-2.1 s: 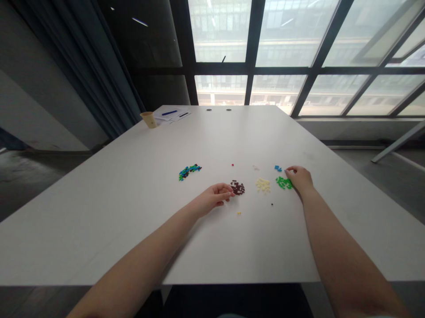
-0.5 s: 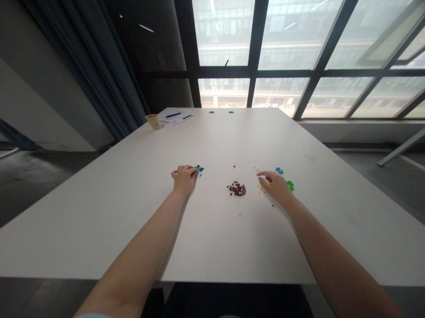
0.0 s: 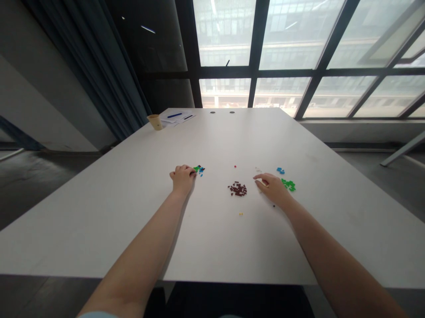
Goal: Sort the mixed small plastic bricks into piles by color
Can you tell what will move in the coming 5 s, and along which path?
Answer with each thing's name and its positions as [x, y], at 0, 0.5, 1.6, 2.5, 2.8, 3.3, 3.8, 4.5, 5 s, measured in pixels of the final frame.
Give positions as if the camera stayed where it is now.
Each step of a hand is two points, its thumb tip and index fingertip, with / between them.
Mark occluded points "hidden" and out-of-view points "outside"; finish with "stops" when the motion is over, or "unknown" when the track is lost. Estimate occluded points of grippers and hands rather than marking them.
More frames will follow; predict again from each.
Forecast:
small blue brick: hidden [210, 172] [235, 188] [288, 167] [283, 171] [282, 173] hidden hidden hidden
small blue brick: hidden hidden hidden hidden hidden hidden [197, 172] [230, 188] [233, 191]
left hand: [196, 173]/[196, 174] [211, 170]/[209, 172] [234, 188]/[235, 187] [233, 184]/[233, 186] [233, 185]/[233, 186] [193, 167]/[197, 165] [200, 175]/[203, 175] [229, 189]/[232, 189] [233, 191]/[236, 192]
right hand: [258, 182]/[254, 180] [258, 181]/[254, 180] [240, 190]/[236, 187] [289, 167]/[288, 167] [285, 172]/[285, 172] [290, 170]/[288, 168] [282, 171]/[279, 170] [261, 176]/[256, 175] [241, 194]/[238, 192]

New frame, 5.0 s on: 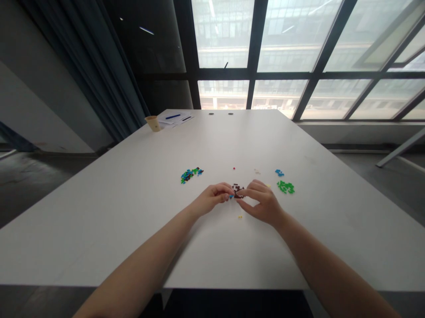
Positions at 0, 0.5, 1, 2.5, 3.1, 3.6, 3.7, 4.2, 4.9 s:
small blue brick: [232, 196] [232, 198] [282, 173] hidden hidden hidden hidden hidden hidden
blue square brick: hidden hidden hidden hidden [196, 177] [198, 176] [200, 175] [223, 188] [233, 196]
left hand: [232, 197]/[234, 197] [234, 198]/[236, 199] [230, 191]/[230, 193] [197, 177]/[201, 171] [198, 177]/[200, 176] [198, 176]/[201, 171] [201, 176]/[206, 172] [223, 190]/[223, 185] [234, 198]/[236, 191]
right hand: [240, 200]/[236, 198] [238, 199]/[233, 200] [285, 173]/[283, 173] [273, 175]/[281, 183] [272, 175]/[279, 183] [272, 175]/[279, 184] [272, 175]/[279, 183] [268, 177]/[276, 184] [236, 200]/[230, 195]

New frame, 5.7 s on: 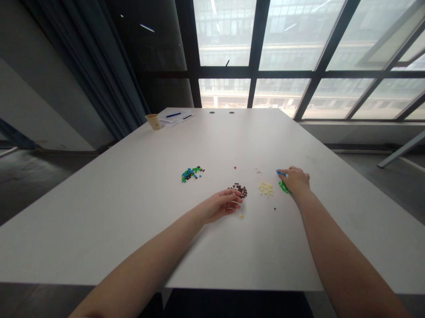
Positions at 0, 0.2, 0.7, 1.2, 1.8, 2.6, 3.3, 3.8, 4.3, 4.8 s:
small blue brick: hidden hidden hidden hidden [232, 198] [256, 177] [286, 174] [285, 174] [285, 174] hidden
left hand: [237, 196]/[240, 195] [238, 197]/[241, 196] [192, 174]/[195, 171] [203, 177]/[205, 176] [235, 201]/[232, 198] [237, 200]/[241, 195] [235, 196]/[239, 197] [232, 190]/[236, 194] [231, 189]/[235, 193] [217, 177]/[219, 179]
right hand: [279, 174]/[278, 172] [280, 172]/[278, 170] [271, 173]/[282, 183] [251, 187]/[262, 194] [249, 187]/[258, 195] [259, 179]/[256, 177] [288, 174]/[288, 172] [287, 173]/[287, 173] [292, 174]/[290, 173] [288, 176]/[287, 176]

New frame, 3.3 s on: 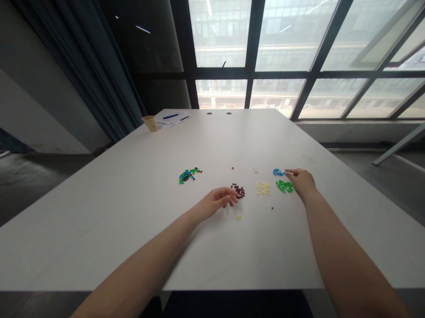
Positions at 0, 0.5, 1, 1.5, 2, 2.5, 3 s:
left hand: [233, 197]/[237, 198] [230, 191]/[235, 195] [229, 190]/[233, 193] [215, 178]/[217, 180] [186, 174]/[189, 172] [193, 180]/[196, 180] [202, 179]/[205, 178]
right hand: [286, 174]/[286, 172] [285, 173]/[284, 172] [289, 174]/[287, 172] [285, 176]/[284, 175] [279, 172]/[277, 173] [267, 177]/[264, 178] [265, 178]/[263, 179]

